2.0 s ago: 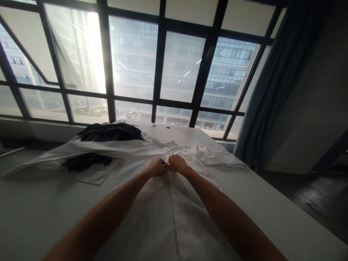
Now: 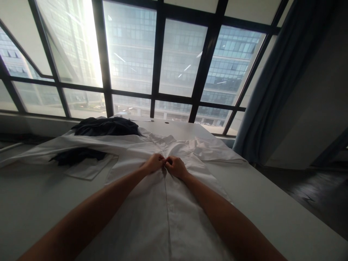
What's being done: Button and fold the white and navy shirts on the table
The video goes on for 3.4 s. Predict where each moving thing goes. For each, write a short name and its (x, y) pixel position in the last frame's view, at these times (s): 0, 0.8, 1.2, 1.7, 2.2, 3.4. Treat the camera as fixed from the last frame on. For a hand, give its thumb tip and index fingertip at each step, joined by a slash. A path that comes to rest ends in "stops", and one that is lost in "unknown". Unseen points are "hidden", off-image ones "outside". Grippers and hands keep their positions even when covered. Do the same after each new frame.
left hand: (166, 160)/(164, 164) (163, 159)/(163, 163) (163, 159)/(163, 162) (163, 159)/(163, 160) (163, 161)/(163, 158) (160, 184)/(161, 178)
right hand: (166, 163)/(165, 164) (167, 163)/(165, 163) (166, 162)/(165, 163) (165, 162)/(165, 165) (166, 162)/(166, 163) (164, 176)/(164, 176)

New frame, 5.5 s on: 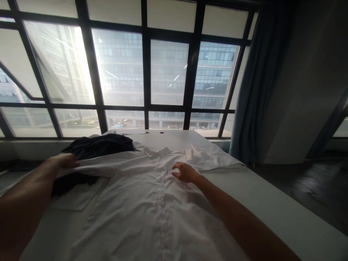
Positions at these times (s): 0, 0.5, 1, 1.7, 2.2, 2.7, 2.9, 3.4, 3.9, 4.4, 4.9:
white button-up shirt: (160, 192) (161, 200) (160, 201) (159, 220) (159, 222) (161, 211) (161, 215) (159, 213) (158, 219) (157, 214) (148, 207)
right hand: (174, 173)/(173, 169) (170, 177)/(170, 175) (170, 177)/(170, 176) (153, 195)/(166, 204) (171, 191)/(168, 186) (189, 211)/(187, 200) (200, 230)/(195, 212) (207, 245)/(195, 220) (184, 215)/(188, 207) (167, 196)/(171, 197) (136, 158)/(141, 156)

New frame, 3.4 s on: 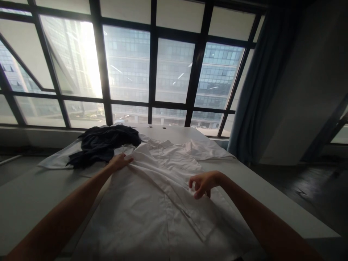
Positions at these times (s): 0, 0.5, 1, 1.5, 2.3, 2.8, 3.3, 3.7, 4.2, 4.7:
white button-up shirt: (162, 186) (161, 188) (160, 186) (153, 183) (155, 179) (152, 178) (151, 178) (151, 178) (156, 185) (159, 186)
left hand: (133, 158)/(126, 157) (147, 167)/(146, 159) (156, 193)/(158, 175) (129, 155)/(127, 159) (127, 156)/(125, 159) (140, 165)/(137, 158) (139, 165)/(137, 158) (142, 169)/(138, 160) (138, 165)/(134, 158) (137, 165)/(133, 158)
right hand: (196, 200)/(190, 190) (182, 185)/(185, 181) (169, 174)/(171, 175) (144, 145)/(147, 144) (143, 141)/(144, 140) (135, 153)/(136, 148) (135, 150)/(138, 146) (136, 148)/(138, 144) (153, 169)/(154, 163) (152, 200)/(147, 179)

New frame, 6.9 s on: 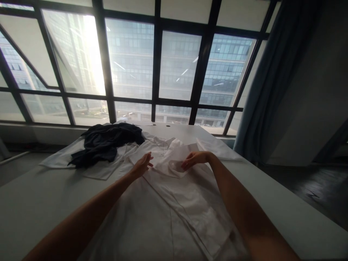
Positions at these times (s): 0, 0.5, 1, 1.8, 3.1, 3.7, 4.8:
white button-up shirt: (166, 187) (167, 187) (167, 189) (166, 187) (165, 183) (165, 176) (167, 176)
left hand: (151, 155)/(155, 155) (162, 172)/(165, 165) (142, 149)/(147, 159) (150, 180)/(152, 167) (177, 212)/(182, 188) (154, 154)/(153, 151) (155, 148)/(153, 144)
right hand: (184, 161)/(183, 164) (179, 153)/(182, 156) (175, 149)/(168, 149) (191, 155)/(192, 155) (183, 157)/(186, 153) (176, 150)/(179, 146) (183, 147)/(186, 144)

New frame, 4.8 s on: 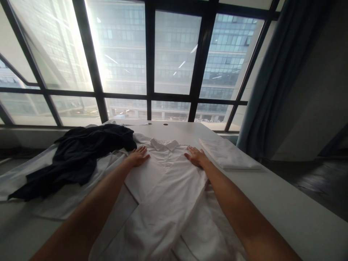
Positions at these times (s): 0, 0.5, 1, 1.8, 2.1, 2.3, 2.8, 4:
white button-up shirt: (164, 192) (165, 196) (166, 203) (163, 191) (167, 198) (169, 202) (168, 206) (165, 199)
left hand: (149, 155)/(147, 149) (153, 157)/(150, 151) outside/(176, 217) (165, 222)/(173, 194) (163, 206)/(166, 182) (161, 224)/(166, 197) (147, 218)/(152, 194) (114, 198)/(103, 201)
right hand: (184, 153)/(187, 148) (175, 159)/(178, 153) (188, 167)/(191, 159) (185, 158)/(189, 151) (172, 184)/(173, 170) (177, 199)/(177, 181) (185, 202)/(184, 180) (193, 193)/(190, 181)

